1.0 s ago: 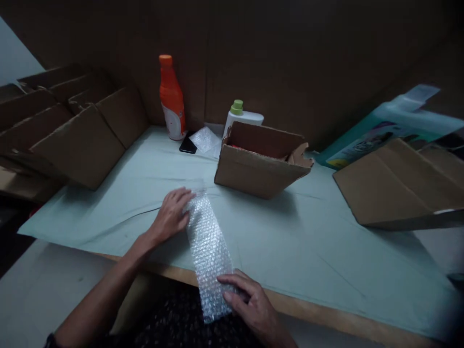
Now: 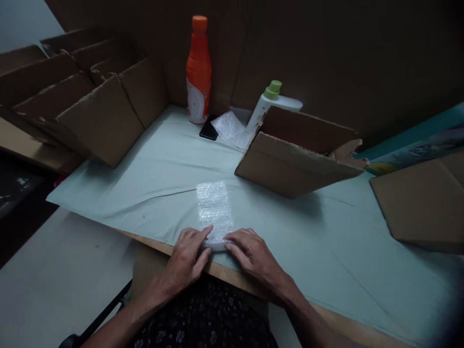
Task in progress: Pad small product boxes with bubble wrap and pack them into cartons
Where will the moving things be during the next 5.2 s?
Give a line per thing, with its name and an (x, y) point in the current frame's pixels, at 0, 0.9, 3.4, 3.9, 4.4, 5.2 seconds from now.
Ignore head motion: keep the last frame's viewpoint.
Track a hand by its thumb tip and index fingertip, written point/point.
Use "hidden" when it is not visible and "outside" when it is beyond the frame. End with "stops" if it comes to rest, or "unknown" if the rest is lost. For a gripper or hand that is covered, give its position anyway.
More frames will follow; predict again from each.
long bubble wrap strip: (215, 217) (214, 217) (230, 204) (238, 206) hidden hidden
cardboard box with red packets: (296, 155) (296, 155) (276, 213) (275, 203) (288, 184) (152, 128)
left hand: (209, 246)/(214, 224) (204, 220)/(204, 208) (228, 217)/(246, 218) (215, 217)/(205, 185) unknown
right hand: (229, 241)/(223, 238) (223, 237)/(217, 228) (248, 202)/(246, 209) unknown

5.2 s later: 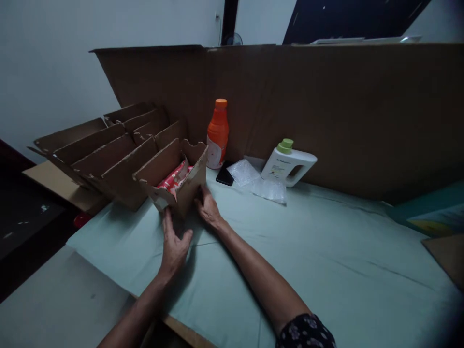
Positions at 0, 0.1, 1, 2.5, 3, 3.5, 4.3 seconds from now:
cardboard box with red packets: (174, 180) (174, 172) (183, 153) stops
cardboard box with white and purple packs: (447, 256) (447, 256) (447, 256) (271, 264) (272, 228) stops
short bubble wrap sheet: (270, 190) (270, 190) (270, 190) (270, 190) (272, 190) (407, 306) (248, 293)
left hand: (188, 232)/(168, 209) (192, 217)/(173, 197) unknown
right hand: (198, 197)/(200, 182) (194, 196)/(196, 181) (206, 218)/(204, 215) (342, 295)/(315, 277) (291, 200)/(290, 196) outside (309, 335)/(311, 316)

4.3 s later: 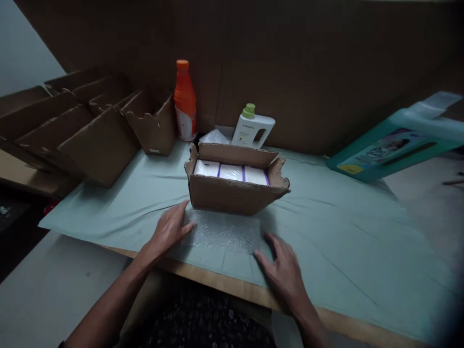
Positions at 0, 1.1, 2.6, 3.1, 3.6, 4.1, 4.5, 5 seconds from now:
cardboard box with white and purple packs: (233, 181) (233, 181) (245, 176) stops
short bubble wrap sheet: (221, 233) (220, 233) (220, 233) (220, 233) (223, 243) (249, 157) (246, 168) (253, 165)
left hand: (191, 222)/(190, 209) (181, 166)/(178, 153) (210, 195)/(201, 171) (176, 239)/(180, 227) (190, 241)/(190, 224) (209, 155)/(215, 158) (215, 167)/(217, 170) (217, 157)/(222, 152)
right hand: (263, 248)/(267, 239) (254, 214)/(255, 205) (267, 214)/(269, 203) (274, 244)/(269, 235) (257, 239)/(255, 222) (284, 166)/(277, 168) (278, 172)/(275, 177) (299, 165)/(294, 175)

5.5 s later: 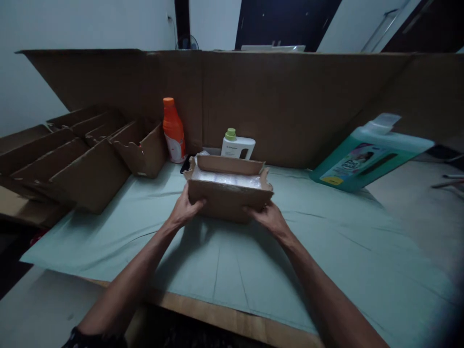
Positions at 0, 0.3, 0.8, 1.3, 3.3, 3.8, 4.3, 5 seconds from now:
cardboard box with white and purple packs: (228, 189) (251, 224) (120, 192) (104, 180) hidden (102, 185) (102, 185) (102, 180)
short bubble wrap sheet: (228, 180) (239, 221) (110, 188) (95, 173) hidden hidden (87, 178) (85, 174)
left hand: (208, 200)/(199, 180) (208, 251)/(197, 219) unknown
right hand: (247, 207)/(251, 196) (269, 239)/(270, 220) (153, 190)/(157, 175) (140, 205)/(137, 188) outside unknown

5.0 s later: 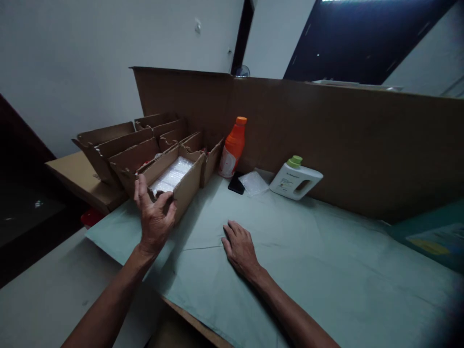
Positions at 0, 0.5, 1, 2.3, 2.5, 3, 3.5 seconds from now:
cardboard box with white and purple packs: (171, 184) (179, 197) (187, 220) (195, 224) (194, 226) (196, 224) (201, 226)
short bubble wrap sheet: (171, 177) (180, 191) (195, 211) (196, 217) (186, 216) (296, 197) (259, 185)
left hand: (172, 199)/(174, 194) (163, 216)/(161, 216) (174, 249)/(162, 234) (179, 252)/(163, 239) (180, 252)/(164, 240) (179, 255)/(164, 239) (172, 251)/(161, 239)
right hand: (225, 237)/(221, 226) (230, 242)/(226, 229) (226, 262)/(229, 229) (232, 197)/(224, 194) (208, 220)/(204, 218) (294, 194)/(300, 200) (252, 227)/(247, 223)

